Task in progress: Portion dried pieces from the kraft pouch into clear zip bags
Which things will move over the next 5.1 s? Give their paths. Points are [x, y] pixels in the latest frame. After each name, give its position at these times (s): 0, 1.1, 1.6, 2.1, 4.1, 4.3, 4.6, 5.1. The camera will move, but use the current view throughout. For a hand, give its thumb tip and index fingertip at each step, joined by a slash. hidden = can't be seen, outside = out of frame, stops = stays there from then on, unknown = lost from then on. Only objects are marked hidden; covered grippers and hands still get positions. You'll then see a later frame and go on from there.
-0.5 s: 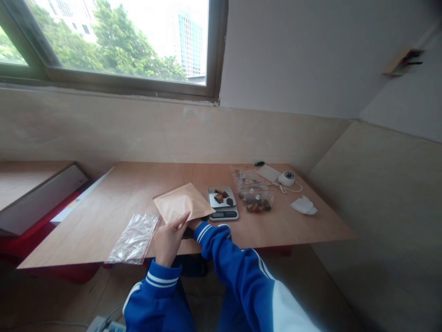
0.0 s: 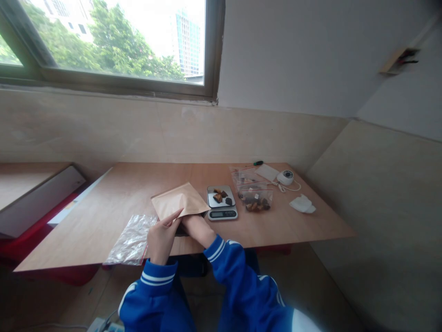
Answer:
bunch of dried brown pieces: hidden [199, 215] [224, 200] [229, 192] hidden hidden hidden hidden
right hand: [177, 219]/[169, 215] [208, 216]/[206, 216] [230, 203]/[226, 201] [236, 191]/[233, 188] [173, 213]/[165, 209] [180, 221]/[170, 222] [183, 222]/[169, 225] [185, 222]/[175, 223]

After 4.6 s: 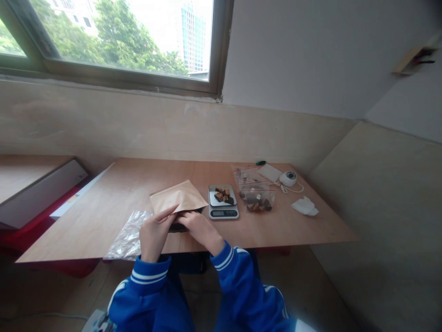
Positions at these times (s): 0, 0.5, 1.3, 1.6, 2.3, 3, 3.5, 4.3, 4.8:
bunch of dried brown pieces: hidden [180, 218] [210, 205] [218, 199] [214, 189] hidden hidden hidden hidden
bunch of dried brown pieces: hidden hidden hidden hidden hidden hidden hidden [185, 219] [217, 200]
left hand: [174, 213]/[175, 207] [175, 213]/[175, 207] [174, 212]/[173, 206] [174, 213]/[174, 206] [173, 214]/[174, 208] [181, 214]/[181, 208] [189, 219]/[188, 213] [180, 213]/[181, 207] [177, 213]/[178, 207]
right hand: [184, 220]/[170, 223] [186, 220]/[176, 221] [210, 206]/[210, 204] [218, 199]/[217, 198] [214, 190]/[212, 185] [200, 227]/[190, 226] unknown

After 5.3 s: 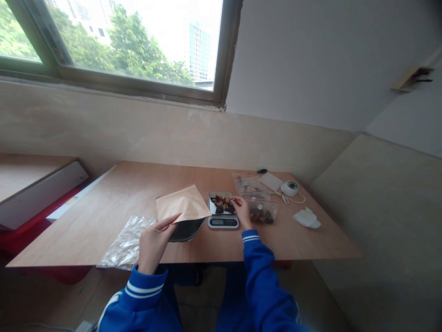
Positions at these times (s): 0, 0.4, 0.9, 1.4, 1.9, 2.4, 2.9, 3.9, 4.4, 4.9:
right hand: [232, 199]/[232, 198] [235, 200]/[232, 200] [237, 196]/[233, 194] [238, 209]/[236, 205] [239, 214]/[238, 210] [237, 205]/[236, 201] [224, 188]/[224, 187] [184, 246]/[170, 253] unknown

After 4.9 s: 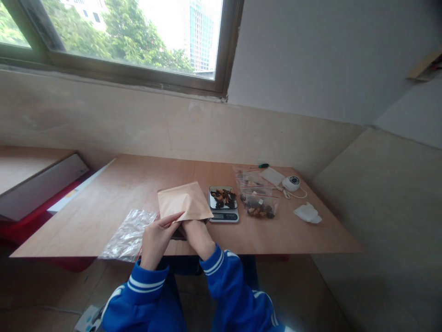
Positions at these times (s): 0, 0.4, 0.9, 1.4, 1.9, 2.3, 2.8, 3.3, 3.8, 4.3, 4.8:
kraft paper pouch: [184, 205] [179, 203] [171, 206] [172, 206] [179, 185] stops
clear zip bag with red seal: [128, 235] [128, 235] [128, 235] [128, 235] [128, 235] [131, 236] [188, 220] [203, 226] [204, 210] [210, 199] [214, 203]
dried brown piece: hidden [197, 235] [212, 196] hidden hidden hidden hidden hidden hidden hidden hidden
left hand: [179, 220]/[181, 214] [170, 217]/[171, 209] [159, 219]/[161, 210] [163, 217]/[167, 210] [163, 211]/[165, 203] [146, 232]/[145, 233] [184, 227]/[182, 220] [196, 225]/[196, 223] [188, 209]/[187, 211] [194, 199]/[193, 202] [199, 204]/[199, 206]
right hand: [177, 221]/[172, 216] [197, 239]/[197, 237] [211, 199]/[213, 204] [231, 202]/[230, 209] [254, 229]/[249, 238] [241, 229]/[238, 238] [191, 231]/[187, 229] [198, 231]/[196, 232] [224, 213]/[223, 210] [228, 203]/[227, 196] [230, 200]/[227, 198]

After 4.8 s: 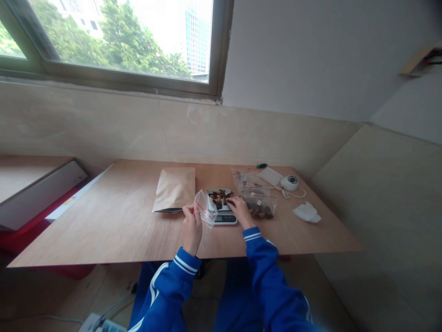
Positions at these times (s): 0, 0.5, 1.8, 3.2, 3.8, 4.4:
clear zip bag with red seal: [205, 208] [209, 212] [200, 217] [187, 219] stops
bunch of dried brown pieces: [229, 201] [211, 203] hidden hidden hidden hidden
bunch of dried brown pieces: hidden hidden hidden [209, 201] [207, 201] [197, 199]
left hand: [196, 207]/[196, 209] [200, 209]/[200, 211] [191, 211]/[191, 214] [178, 214]/[180, 217] stops
right hand: [228, 202]/[226, 200] [210, 207]/[208, 196] [227, 202]/[227, 197] [205, 204]/[205, 197] [203, 208]/[203, 205] [204, 194]/[201, 190]

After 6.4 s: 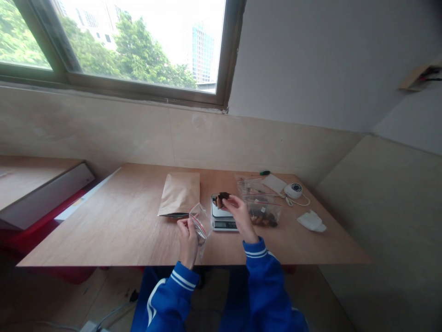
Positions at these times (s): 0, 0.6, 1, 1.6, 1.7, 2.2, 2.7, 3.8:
right hand: [223, 201]/[223, 197] [214, 203]/[218, 190] [221, 200]/[220, 199] [225, 194]/[225, 192] [224, 194]/[224, 190] [211, 207]/[206, 197] [222, 206]/[219, 203] [223, 208]/[220, 210]

